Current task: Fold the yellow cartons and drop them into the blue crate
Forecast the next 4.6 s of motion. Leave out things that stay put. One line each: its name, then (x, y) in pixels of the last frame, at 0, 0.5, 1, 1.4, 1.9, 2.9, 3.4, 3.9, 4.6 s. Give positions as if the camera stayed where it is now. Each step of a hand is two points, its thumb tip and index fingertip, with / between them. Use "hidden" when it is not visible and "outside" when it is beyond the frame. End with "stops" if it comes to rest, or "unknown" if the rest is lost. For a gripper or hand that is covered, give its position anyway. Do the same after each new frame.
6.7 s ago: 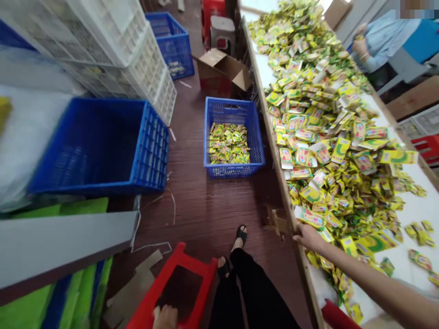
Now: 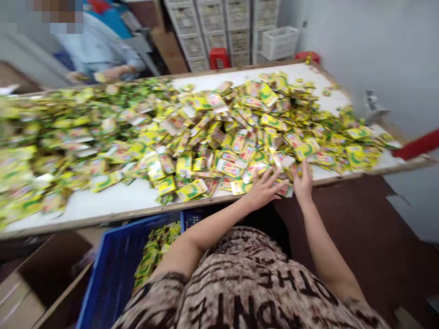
yellow carton: hidden hidden hidden hidden (246, 178) (246, 178) (246, 178) (246, 178) (237, 170)
bunch of green-yellow sachets: hidden hidden hidden hidden hidden (281, 167) (271, 169) (260, 173) (264, 172)
left hand: (280, 198)/(288, 183) (228, 165)/(231, 150) (225, 147)/(222, 131) (241, 181)/(243, 174) (248, 184)/(254, 185) (275, 166)/(271, 165) (240, 169)/(242, 172) (231, 173)/(229, 171) (247, 176)/(241, 165)
right hand: (295, 168)/(303, 156) (235, 148)/(242, 136) (267, 146)/(264, 147) (254, 163)/(253, 159) (286, 170)/(287, 163) (281, 166)/(283, 165) (264, 173)/(268, 171) (259, 178)/(267, 180) (259, 175)/(261, 171)

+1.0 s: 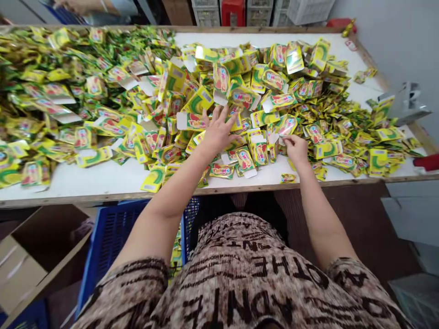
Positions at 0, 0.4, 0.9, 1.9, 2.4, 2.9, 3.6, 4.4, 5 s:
yellow carton: hidden hidden (256, 173) (256, 173) (256, 173) (256, 173) (249, 163) (244, 209) (242, 209)
bunch of green-yellow sachets: hidden hidden hidden (298, 166) (287, 167) (273, 169) (279, 169) (249, 195) (240, 198)
left hand: (238, 135)/(236, 115) (250, 175)/(253, 167) (260, 181)/(266, 183) (291, 163)/(286, 161) (254, 163)/(254, 167) (243, 167)/(240, 164) (261, 173)/(254, 159) (246, 208)/(243, 201) (246, 209)/(248, 203)
right hand: (283, 139)/(279, 139) (265, 155)/(264, 151) (298, 168)/(301, 160) (299, 166)/(300, 163) (279, 171)/(283, 168) (272, 174)/(280, 178) (273, 172)/(275, 167) (249, 198)/(244, 198) (242, 200)/(239, 197)

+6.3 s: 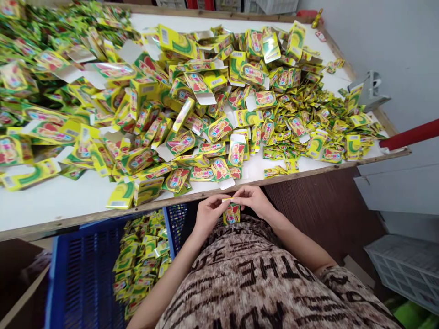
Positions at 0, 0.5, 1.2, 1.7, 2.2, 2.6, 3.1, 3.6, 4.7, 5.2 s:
yellow carton: (232, 214) (233, 215) (234, 212) (232, 214) (152, 243) hidden hidden hidden hidden hidden
yellow carton: (221, 170) (221, 170) (221, 170) (221, 170) (221, 170) (221, 170) (237, 158) (236, 182) (235, 214) (235, 210)
bunch of green-yellow sachets: hidden hidden hidden hidden (270, 151) (281, 156) (271, 169) (249, 176) (231, 202) hidden
left hand: (231, 201)/(231, 198) (232, 209)/(234, 204) (234, 201)/(236, 199) (235, 214)/(236, 205) (154, 233)/(145, 234) (208, 190)/(214, 181) (238, 170)/(236, 153) (239, 190)/(233, 179) (240, 207)/(237, 200) (243, 215)/(241, 202)
right hand: (233, 201)/(234, 199) (234, 208)/(235, 205) (236, 198)/(237, 200) (236, 209)/(236, 209) (269, 155)/(267, 148) (275, 158)/(276, 155) (268, 172)/(273, 171) (246, 179)/(247, 181) (230, 199)/(231, 202) (234, 214)/(235, 210)

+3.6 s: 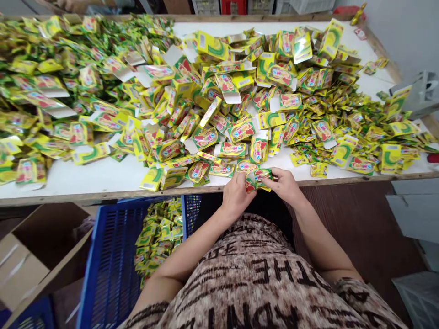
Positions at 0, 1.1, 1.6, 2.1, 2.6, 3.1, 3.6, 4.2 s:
yellow carton: (251, 181) (247, 211) (247, 208) (247, 209) (243, 211) (248, 213) (249, 215) (251, 216)
bunch of green-yellow sachets: (265, 175) (245, 199) hidden hidden hidden hidden hidden hidden
left hand: (253, 189)/(248, 177) (253, 205)/(250, 198) (256, 213)/(254, 201) (257, 220)/(255, 207) (242, 202)/(249, 198) (246, 199)/(246, 196) (250, 204)/(250, 201) (254, 205)/(255, 204)
right hand: (262, 178)/(262, 180) (244, 196)/(245, 198) (246, 211)/(248, 207) (243, 215)/(247, 218) (252, 201)/(250, 193) (252, 198)/(248, 195) (254, 204)/(252, 201) (255, 205)/(255, 204)

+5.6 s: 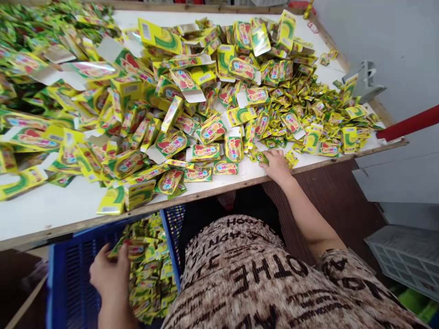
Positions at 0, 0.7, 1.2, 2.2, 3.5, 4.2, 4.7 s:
yellow carton: (226, 168) (233, 169) (232, 189) (230, 196) (226, 220) (227, 221) (230, 223)
bunch of green-yellow sachets: (262, 158) (276, 152) (266, 162) (239, 185) (221, 205) hidden hidden
left hand: (133, 241)/(124, 240) (233, 177)/(229, 163) (235, 199)/(228, 182) (232, 203)/(226, 187) (235, 218)/(231, 204) (222, 206)/(223, 199) (227, 210)/(226, 208)
right hand: (263, 160)/(263, 151) (275, 155)/(273, 148) (252, 153)/(255, 143) (235, 189)/(237, 187) (226, 206)/(225, 208) (229, 202)/(225, 200) (228, 209)/(229, 206)

